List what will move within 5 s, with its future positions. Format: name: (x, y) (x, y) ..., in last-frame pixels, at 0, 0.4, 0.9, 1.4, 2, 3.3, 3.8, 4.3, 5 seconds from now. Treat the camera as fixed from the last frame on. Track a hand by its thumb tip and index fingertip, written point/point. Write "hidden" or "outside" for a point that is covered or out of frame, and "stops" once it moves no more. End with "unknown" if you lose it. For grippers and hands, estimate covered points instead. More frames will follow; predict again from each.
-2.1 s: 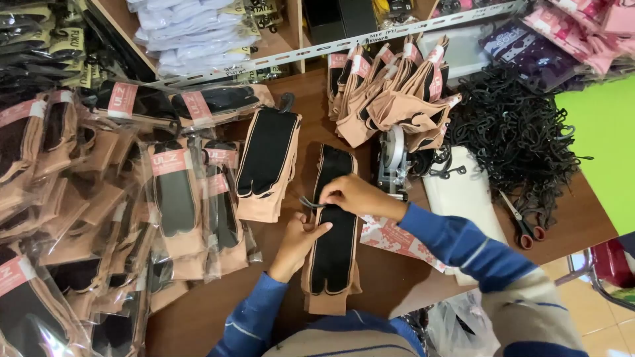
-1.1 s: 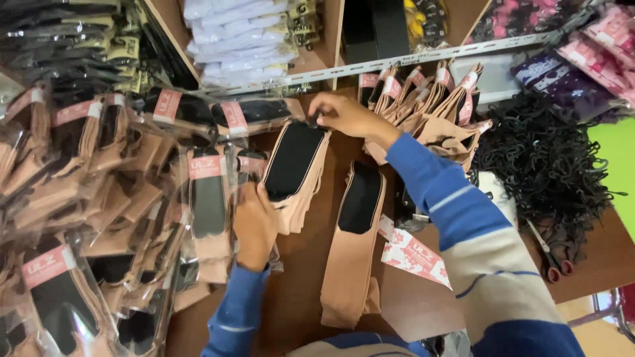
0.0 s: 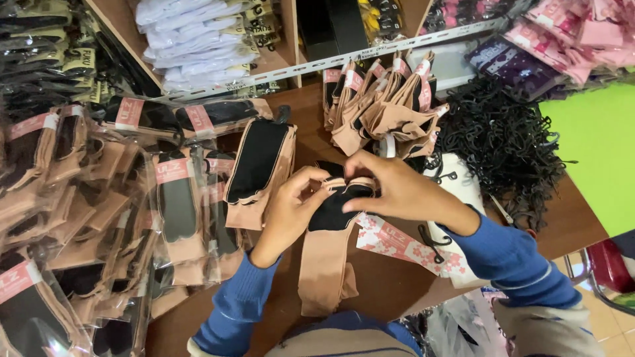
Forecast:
beige and black sock pair: (328, 236) (350, 255) (337, 213) (329, 235) (331, 259) (329, 266) (329, 267) (331, 260) (254, 166)
black plastic hook: (433, 242) (433, 242) (433, 242) (433, 243) (433, 244) (337, 217) (335, 218) (340, 212) (275, 112)
left hand: (333, 188)/(332, 181) (338, 318)/(356, 282) (344, 318)/(353, 294) (307, 183)/(346, 207) (332, 218)/(327, 222) (324, 237)/(310, 238) (324, 237)/(310, 237) (328, 265)/(313, 260) (221, 191)/(221, 193)
right hand: (345, 208)/(346, 178) (338, 195)/(354, 180) (325, 119)/(329, 119) (329, 191)/(332, 180) (447, 247)/(443, 241) (342, 213)/(340, 216) (340, 215)/(338, 218) (346, 205)/(338, 209) (271, 109)/(263, 95)

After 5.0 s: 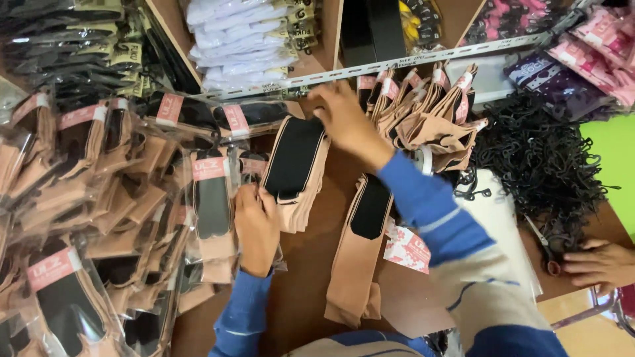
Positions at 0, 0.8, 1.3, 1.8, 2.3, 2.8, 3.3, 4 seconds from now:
beige and black sock pair: (358, 246) (359, 246) (367, 249) (379, 254) (373, 258) (385, 268) (416, 192) (372, 233)
left hand: (259, 190)/(259, 191) (287, 195)/(273, 189) (383, 204)/(369, 182) (372, 205)/(370, 194) (369, 215)/(370, 202) (373, 237)/(346, 205) (382, 301)/(382, 299) (351, 201)/(383, 224)
right hand: (315, 111)/(308, 97) (374, 187)/(376, 173) (391, 204)/(388, 189) (403, 195)/(413, 151) (394, 158)/(369, 135) (376, 244)/(391, 231) (432, 73)/(454, 63) (363, 183)/(370, 170)

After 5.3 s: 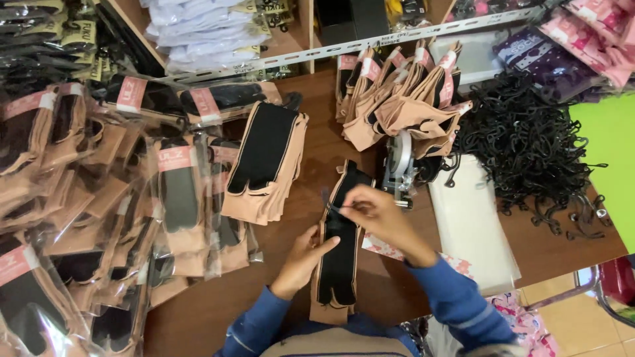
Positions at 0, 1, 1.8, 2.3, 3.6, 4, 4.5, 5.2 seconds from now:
beige and black sock pair: (336, 263) (279, 177) (256, 162) stops
beige and black sock pair: (350, 179) (350, 179) (342, 229) (390, 203) (340, 218) (347, 242) (341, 252) (344, 253)
black plastic hook: (331, 204) (304, 101) (292, 102) stops
left hand: (339, 238)/(331, 232) (245, 206)/(255, 219) (345, 217)/(314, 182) (374, 220)/(366, 188) (324, 327)/(311, 331) (320, 168)/(338, 187) (351, 206)/(344, 206) (349, 210)/(346, 207)
right hand: (345, 213)/(345, 201) (306, 102)/(298, 111) (356, 197)/(359, 184) (398, 209)/(405, 164) (330, 141)/(335, 126) (348, 217)/(345, 204) (453, 187)/(456, 174) (511, 204)/(500, 195)

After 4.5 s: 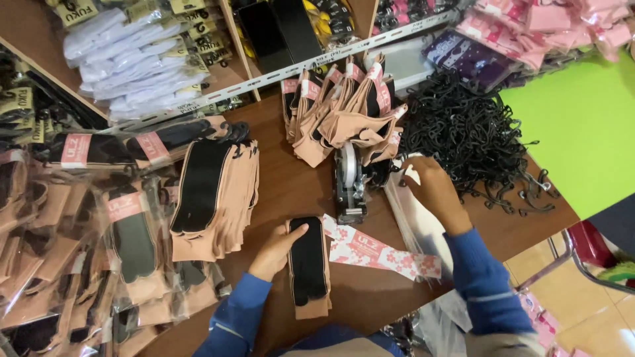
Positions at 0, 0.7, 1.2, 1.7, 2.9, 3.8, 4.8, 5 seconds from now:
beige and black sock pair: (309, 266) (311, 267) (310, 270) (309, 269) (307, 286) (309, 291) (204, 185) (207, 185)
black plastic hook: hidden hidden hidden (490, 126) (300, 225) (291, 241) (226, 121) hidden
left hand: (310, 219)/(306, 220) (308, 224)/(308, 221) (306, 227)/(309, 227) (307, 225)/(309, 223) (293, 264)/(287, 258) (296, 260)/(277, 264) (150, 224)/(163, 223) (161, 218)/(164, 218)
right hand: (403, 183)/(402, 171) (451, 191)/(442, 185) (465, 184)/(467, 178) (484, 128)/(498, 118) (299, 232)/(300, 230) (302, 235)/(298, 242) (208, 122)/(203, 127) (184, 137)/(176, 112)

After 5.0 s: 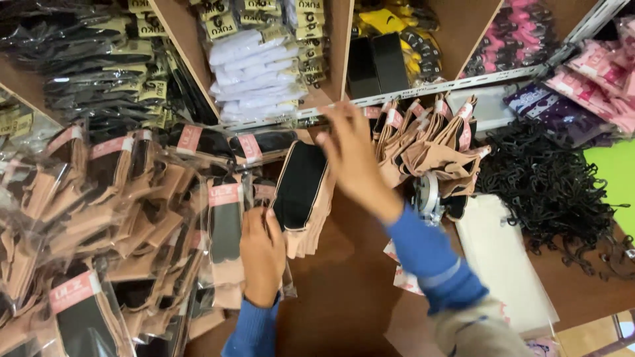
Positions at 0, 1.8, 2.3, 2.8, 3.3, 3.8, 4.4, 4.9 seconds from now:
beige and black sock pair: (300, 190) (379, 288) (379, 288) (379, 288) (379, 288) (379, 288) (379, 288) (381, 294)
pink floral paper label band: hidden (452, 297) (452, 297) (436, 286) (426, 277) (398, 332) (380, 263) (378, 263)

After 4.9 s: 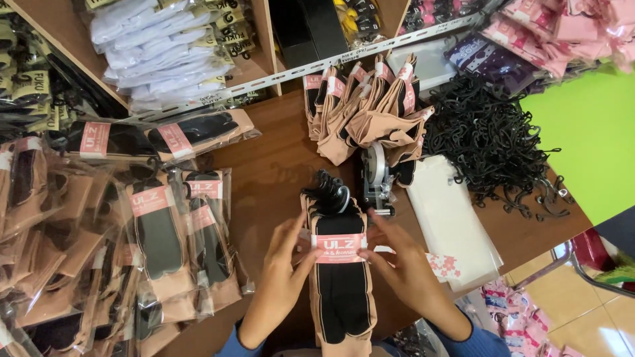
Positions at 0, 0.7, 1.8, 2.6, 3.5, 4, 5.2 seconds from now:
beige and black sock pair: (342, 283) (354, 323) (359, 325) (361, 327) (353, 306) (383, 112) (383, 112)
pink floral paper label band: (338, 248) (354, 305) (361, 308) (364, 311) (355, 296) (414, 102) (414, 102)
pink floral paper label band: (437, 265) (437, 265) (437, 265) (437, 265) (437, 265) (437, 265) (366, 298)
black plastic hook: (337, 198) outside hidden outside hidden hidden hidden
tape dispenser: (376, 178) (376, 178) (379, 186) (383, 192) stops
left hand: (318, 253)/(307, 214) (327, 316)/(341, 309) (353, 324)/(340, 318) (353, 330)/(340, 323) (332, 290)/(342, 272) (348, 301)/(352, 276) (310, 288)/(304, 277)
right hand: (363, 256)/(371, 212) (390, 317)/(370, 312) (397, 217)/(390, 205) (406, 259)/(396, 260) (382, 312)/(368, 295) (459, 150)/(463, 127) (401, 301)/(388, 289)

